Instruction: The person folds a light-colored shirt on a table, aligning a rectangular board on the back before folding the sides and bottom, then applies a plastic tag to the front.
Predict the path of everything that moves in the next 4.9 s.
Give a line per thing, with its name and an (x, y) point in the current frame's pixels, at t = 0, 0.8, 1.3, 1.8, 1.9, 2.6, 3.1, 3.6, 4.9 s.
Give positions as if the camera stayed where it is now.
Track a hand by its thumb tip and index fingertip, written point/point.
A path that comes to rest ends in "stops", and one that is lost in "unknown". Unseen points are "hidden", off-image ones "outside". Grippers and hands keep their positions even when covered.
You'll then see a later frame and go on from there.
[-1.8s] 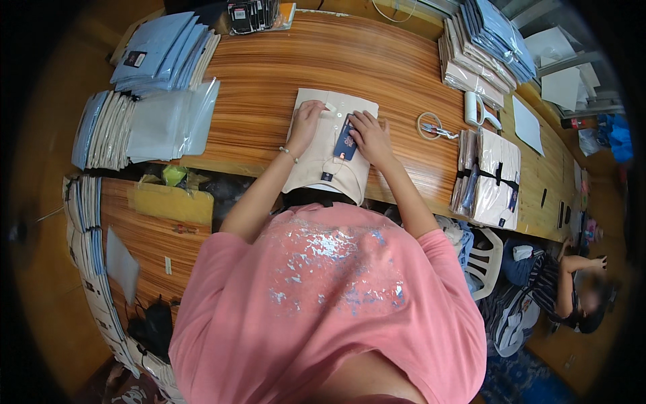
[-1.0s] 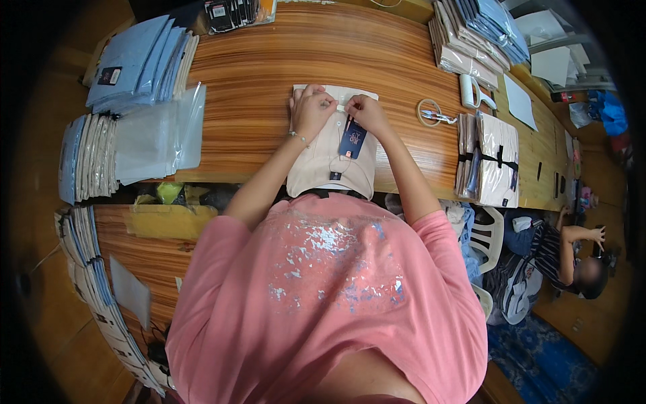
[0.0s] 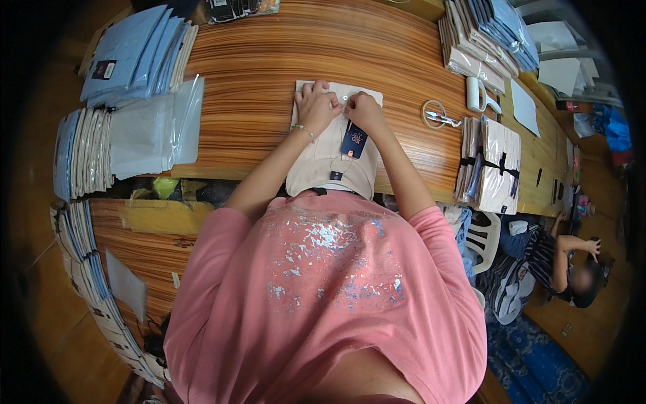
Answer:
left hand: (340, 107)/(334, 108) (337, 111)/(328, 101) (336, 110)/(327, 100) (335, 109)/(326, 100) (335, 111)/(327, 101) (335, 110)/(326, 99) (335, 111)/(325, 101) (335, 111)/(325, 99) (321, 98)/(316, 86)
right hand: (347, 108)/(350, 105) (345, 112)/(350, 108) (345, 109)/(350, 104) (345, 110)/(348, 108) (344, 110)/(349, 108) (344, 109)/(347, 106) (338, 109)/(347, 107) (345, 113)/(348, 106) (354, 96)/(358, 98)

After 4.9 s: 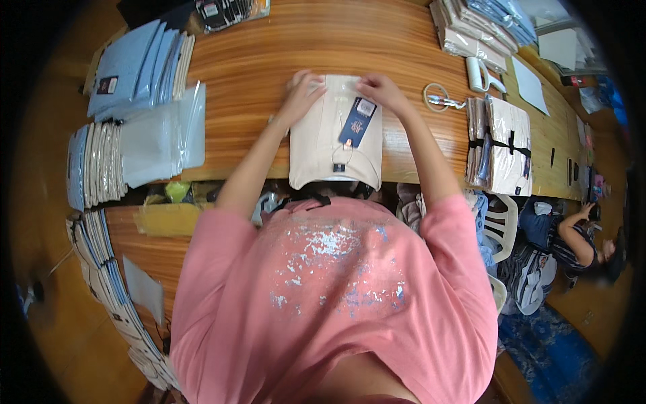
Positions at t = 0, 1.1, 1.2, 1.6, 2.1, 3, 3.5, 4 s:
cream shirt with navy hang tag: (336, 131) (365, 126) (357, 124) (357, 132) (360, 128) (337, 123) (337, 123) (355, 121)
white rectangular folding board: hidden hidden hidden (406, 173) (391, 168) (470, 222) (133, 189) (151, 134)
left hand: (324, 91)/(318, 81) (314, 110)/(317, 115) (309, 83)/(306, 80) (320, 84)/(316, 88) (341, 75)/(331, 72) (403, 202)/(428, 161) (150, 198)/(138, 205) (166, 138)/(144, 166)
right hand: (357, 88)/(361, 90) (383, 144)/(377, 143) (385, 146)/(377, 146) (400, 164)/(391, 169) (399, 162)/(396, 166) (535, 233)/(537, 221) (353, 106)/(350, 89) (399, 135)/(409, 131)

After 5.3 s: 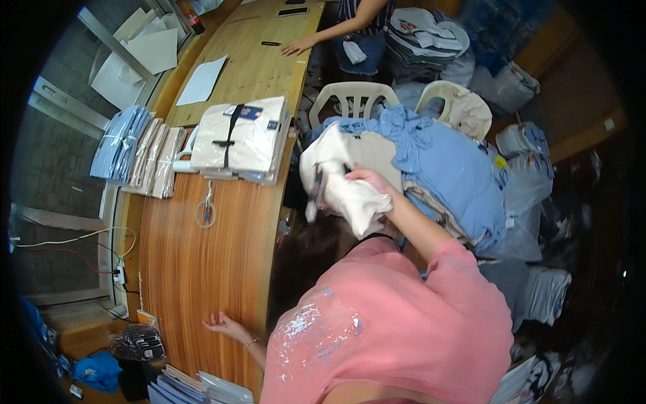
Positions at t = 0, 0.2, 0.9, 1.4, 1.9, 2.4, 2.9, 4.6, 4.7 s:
cream shirt with navy hang tag: (341, 184) (379, 98) (353, 90) (355, 94) (359, 90) stops
cream shirt with navy hang tag: (376, 157) (376, 157) (376, 157) (376, 157) (376, 157) (353, 183) (353, 173) (368, 138) (365, 144)
left hand: (219, 312)/(202, 319) (220, 279)/(200, 288) (265, 258)/(236, 258) (276, 254)/(247, 250) (316, 215)/(312, 205) (354, 157)/(354, 154) (362, 148)/(366, 143) (369, 76)/(367, 71) (361, 80)/(360, 76)
right hand: (349, 177)/(334, 171) (378, 96)/(375, 84) (355, 107)/(356, 107) (354, 113)/(354, 113) (375, 157)/(374, 155) (359, 159)/(365, 160) (371, 149)/(371, 149) (380, 92)/(379, 87) (369, 107)/(368, 103)

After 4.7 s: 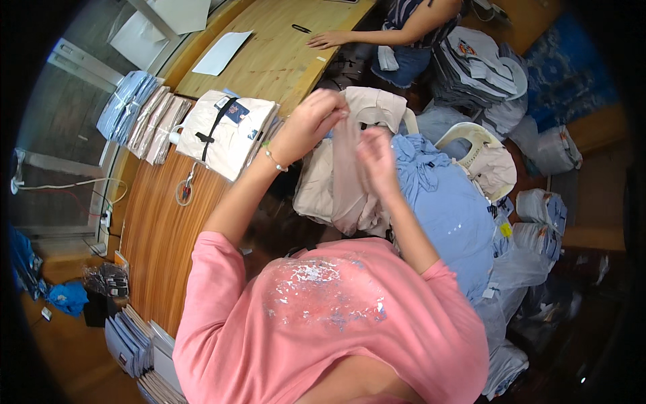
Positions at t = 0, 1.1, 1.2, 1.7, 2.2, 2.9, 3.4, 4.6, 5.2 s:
cream shirt with navy hang tag: (348, 177) (336, 181) (338, 186) (342, 188) (345, 190) (343, 185) (336, 186) (378, 185) (313, 235)
left hand: (344, 116)/(344, 110) (326, 138)/(322, 135) (325, 149)/(320, 148) (345, 186)/(343, 183) (337, 187)/(335, 182) (334, 203)/(335, 198) (345, 226)/(348, 215) (333, 179)/(340, 164) (234, 241)/(238, 235)
right hand: (356, 144)/(358, 137) (337, 155)/(339, 146) (344, 161)/(345, 153) (362, 181)/(362, 174) (369, 190)/(371, 183) (368, 206)/(370, 202) (355, 188)/(349, 177) (422, 246)/(422, 245) (439, 190)/(437, 187)

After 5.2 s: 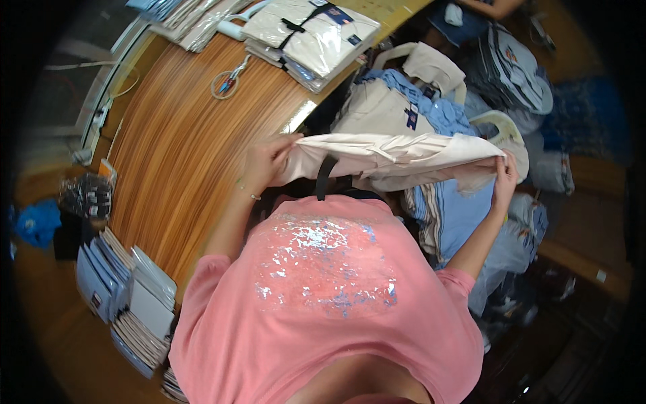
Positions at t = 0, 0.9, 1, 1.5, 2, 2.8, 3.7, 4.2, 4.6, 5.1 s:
cream shirt with navy hang tag: (394, 157) (376, 125) (374, 122) (352, 124) (314, 130) (192, 199) (156, 163) (156, 163) (156, 163) (156, 179)
small snips with ring loop: (227, 82) (227, 82) (227, 82) (227, 82) (227, 82) hidden (217, 84) (235, 51) (248, 31) (241, 34)
white lint roller: (235, 27) (235, 27) (235, 27) (235, 27) (235, 27) (235, 27) (235, 27) (235, 27) (245, 12) (249, 12)
left hand: (294, 145)/(298, 139) (245, 193)/(234, 190) (261, 192)/(246, 188) (226, 183)/(218, 176) (207, 193)/(202, 190) (92, 253)/(93, 256) (149, 239)/(141, 238) (182, 239)/(170, 238) (180, 240)/(168, 242) (167, 257)/(172, 250)
right hand: (500, 154)/(497, 152) (460, 52)/(456, 55) (462, 53)/(458, 56) (431, 59)/(431, 60) (410, 40)/(405, 39) (291, 26)/(293, 22) (224, 96)/(213, 92) (230, 50)/(234, 44) (216, 48)/(220, 37) (176, 53)/(176, 59)

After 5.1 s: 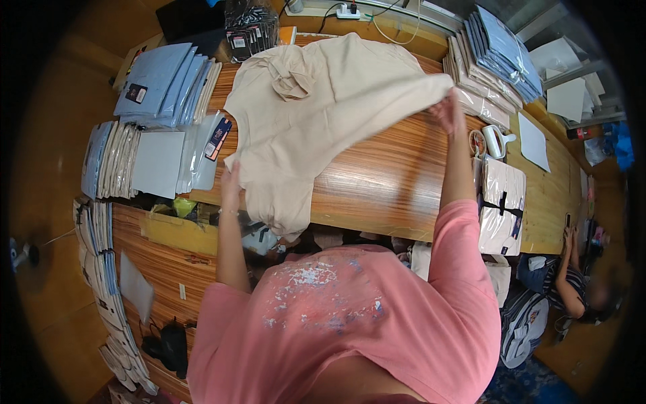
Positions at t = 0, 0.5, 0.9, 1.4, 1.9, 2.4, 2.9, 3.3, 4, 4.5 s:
cream shirt with navy hang tag: (318, 116) (325, 119) (334, 148) (335, 146) (333, 128) (329, 131) stops
white rectangular folding board: (158, 163) (158, 163) (158, 163) (158, 163) (158, 163) (158, 163) (158, 163) (156, 162) (217, 158) (297, 128)
left hand: (236, 162)/(243, 161) (233, 178)/(240, 174) (239, 188)/(241, 185) (249, 95)/(241, 93) (250, 71)/(244, 73) (283, 151)/(283, 133) (200, 162)/(184, 151) (180, 166)/(178, 165) (175, 177)/(177, 163) (232, 130)/(222, 117)
right hand: (448, 89)/(439, 86) (426, 125)/(428, 120) (427, 194)/(444, 175) (315, 134)/(315, 121) (411, 99)/(424, 88) (421, 166)/(432, 148) (439, 178)/(456, 163) (315, 161)/(309, 150) (291, 151)/(300, 134) (346, 119)/(346, 114)

